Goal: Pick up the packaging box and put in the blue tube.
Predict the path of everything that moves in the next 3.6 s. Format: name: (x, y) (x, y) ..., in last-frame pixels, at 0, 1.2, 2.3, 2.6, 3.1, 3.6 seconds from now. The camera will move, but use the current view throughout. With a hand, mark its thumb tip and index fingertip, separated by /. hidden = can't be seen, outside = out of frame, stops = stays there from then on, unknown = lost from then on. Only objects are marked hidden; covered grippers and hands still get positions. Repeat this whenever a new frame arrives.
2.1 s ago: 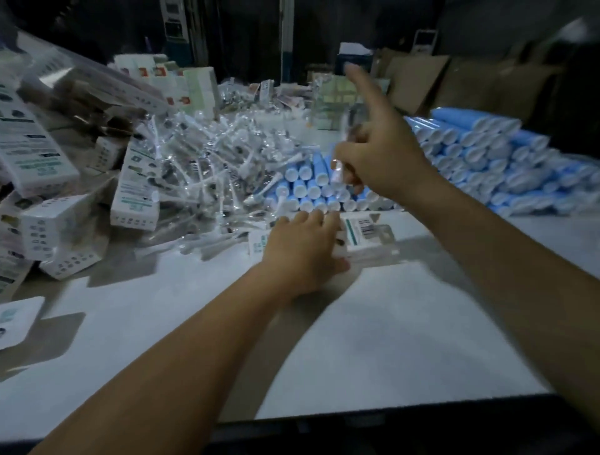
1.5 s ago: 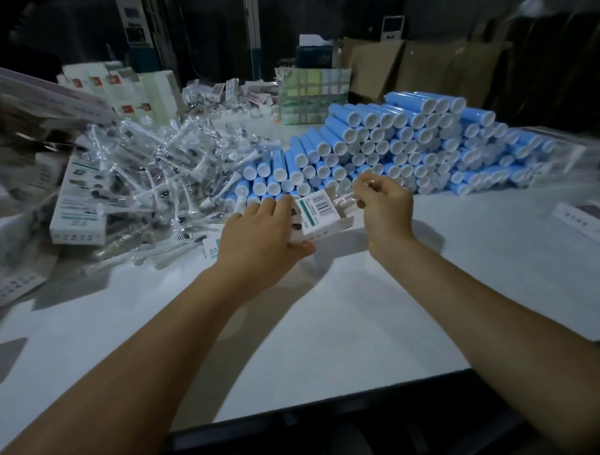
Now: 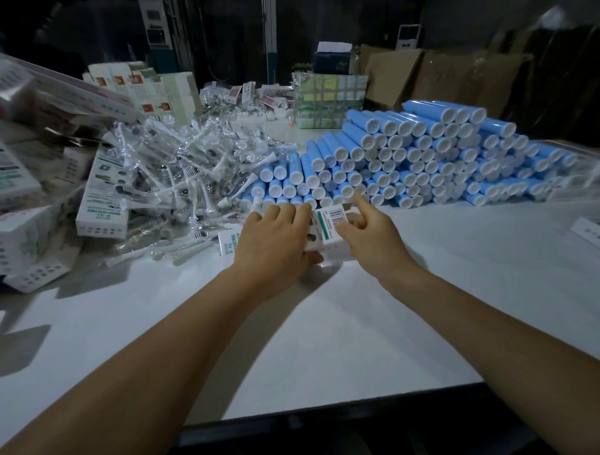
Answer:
white printed packaging box: (291, 235) (301, 227) (303, 228) (293, 223) (292, 223) (290, 181)
left hand: (325, 250)/(307, 199) (341, 238)/(315, 189) (344, 242)/(311, 192) (339, 228)/(303, 184) (338, 222)/(301, 180) (265, 135)/(284, 145)
right hand: (337, 220)/(349, 188) (344, 208)/(337, 202) (359, 207)/(346, 181) (349, 202)/(350, 185) (348, 203)/(347, 195) (306, 230)/(311, 182)

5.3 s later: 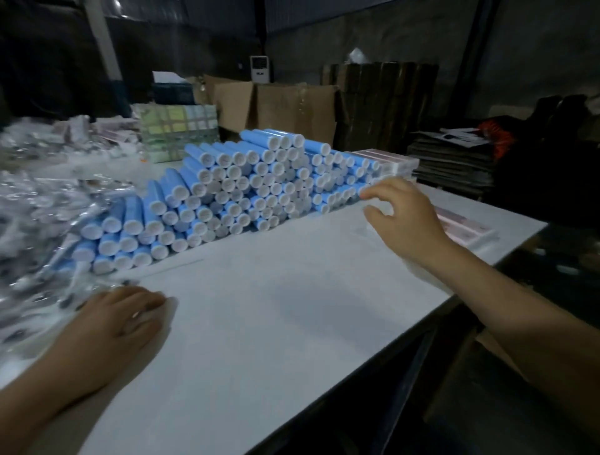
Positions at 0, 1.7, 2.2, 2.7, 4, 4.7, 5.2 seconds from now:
white printed packaging box: hidden outside (15, 235) (129, 291) (160, 298) (144, 285) (140, 294)

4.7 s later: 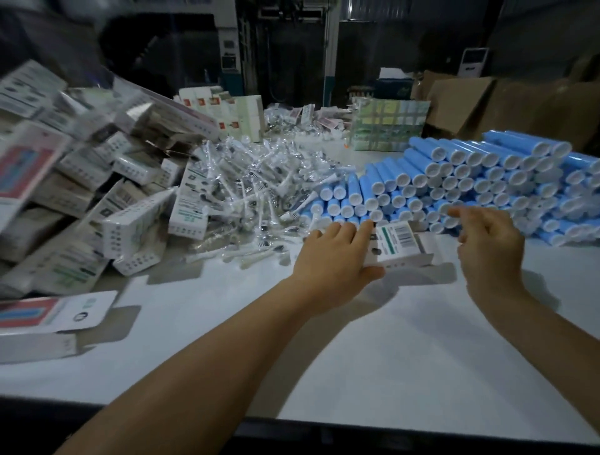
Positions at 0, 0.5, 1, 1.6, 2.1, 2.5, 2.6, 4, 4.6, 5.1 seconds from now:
white printed packaging box: (370, 248) (364, 253) (359, 259) (363, 246) (350, 234) (344, 241) (346, 241) (366, 242) (361, 249) (359, 246)
right hand: (462, 205)/(442, 212) (252, 260)/(225, 256) (375, 158)/(380, 149) (425, 215)/(431, 223) (429, 218)/(421, 218) (407, 235)/(409, 213) (405, 237)/(410, 214) (413, 222)/(398, 216) (403, 226)/(401, 215) (413, 229)/(403, 214)

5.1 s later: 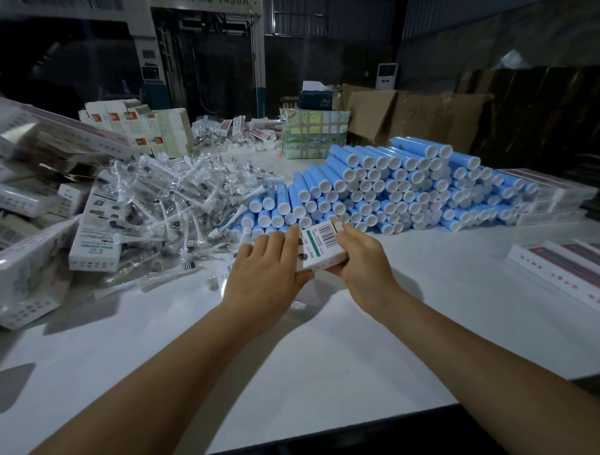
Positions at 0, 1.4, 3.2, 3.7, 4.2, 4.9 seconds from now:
white printed packaging box: (289, 255) (275, 256) (512, 218) (599, 287) (503, 258) (503, 258)
left hand: (306, 271)/(283, 233) (309, 263)/(286, 215) unknown
right hand: (336, 233)/(326, 219) (331, 238)/(332, 245) (526, 244)/(512, 217) outside/(599, 282) (324, 250)/(321, 260) unknown

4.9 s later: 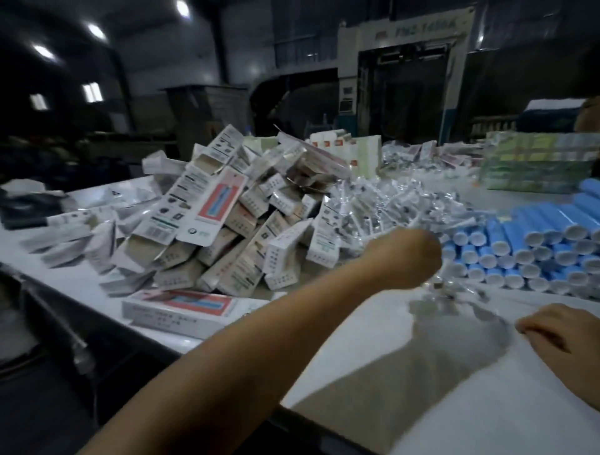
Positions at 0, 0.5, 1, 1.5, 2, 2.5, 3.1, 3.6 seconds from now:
white printed packaging box: (214, 205) (274, 221) (358, 242) (488, 275) (513, 282) (493, 310) (513, 329) (520, 329)

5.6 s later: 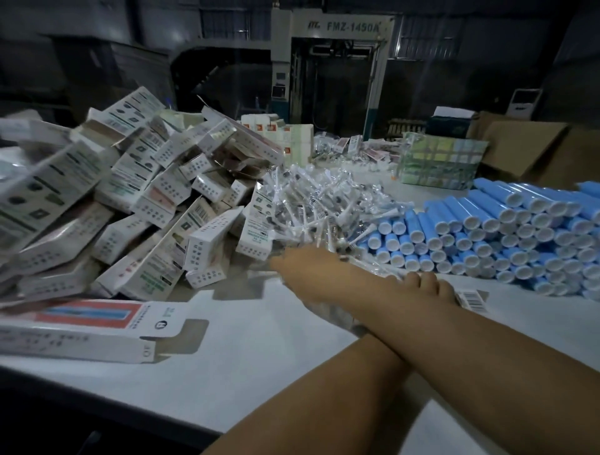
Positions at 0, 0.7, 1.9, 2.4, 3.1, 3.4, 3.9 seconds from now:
white printed packaging box: hidden (420, 299) (406, 283) (405, 290) (405, 293) (409, 287) (422, 295)
right hand: (290, 272)/(267, 258) (478, 203)/(477, 196) (493, 282)/(480, 273) (483, 282)/(479, 263) (477, 283)/(463, 282) (514, 262)/(513, 259) (479, 284)/(469, 267)

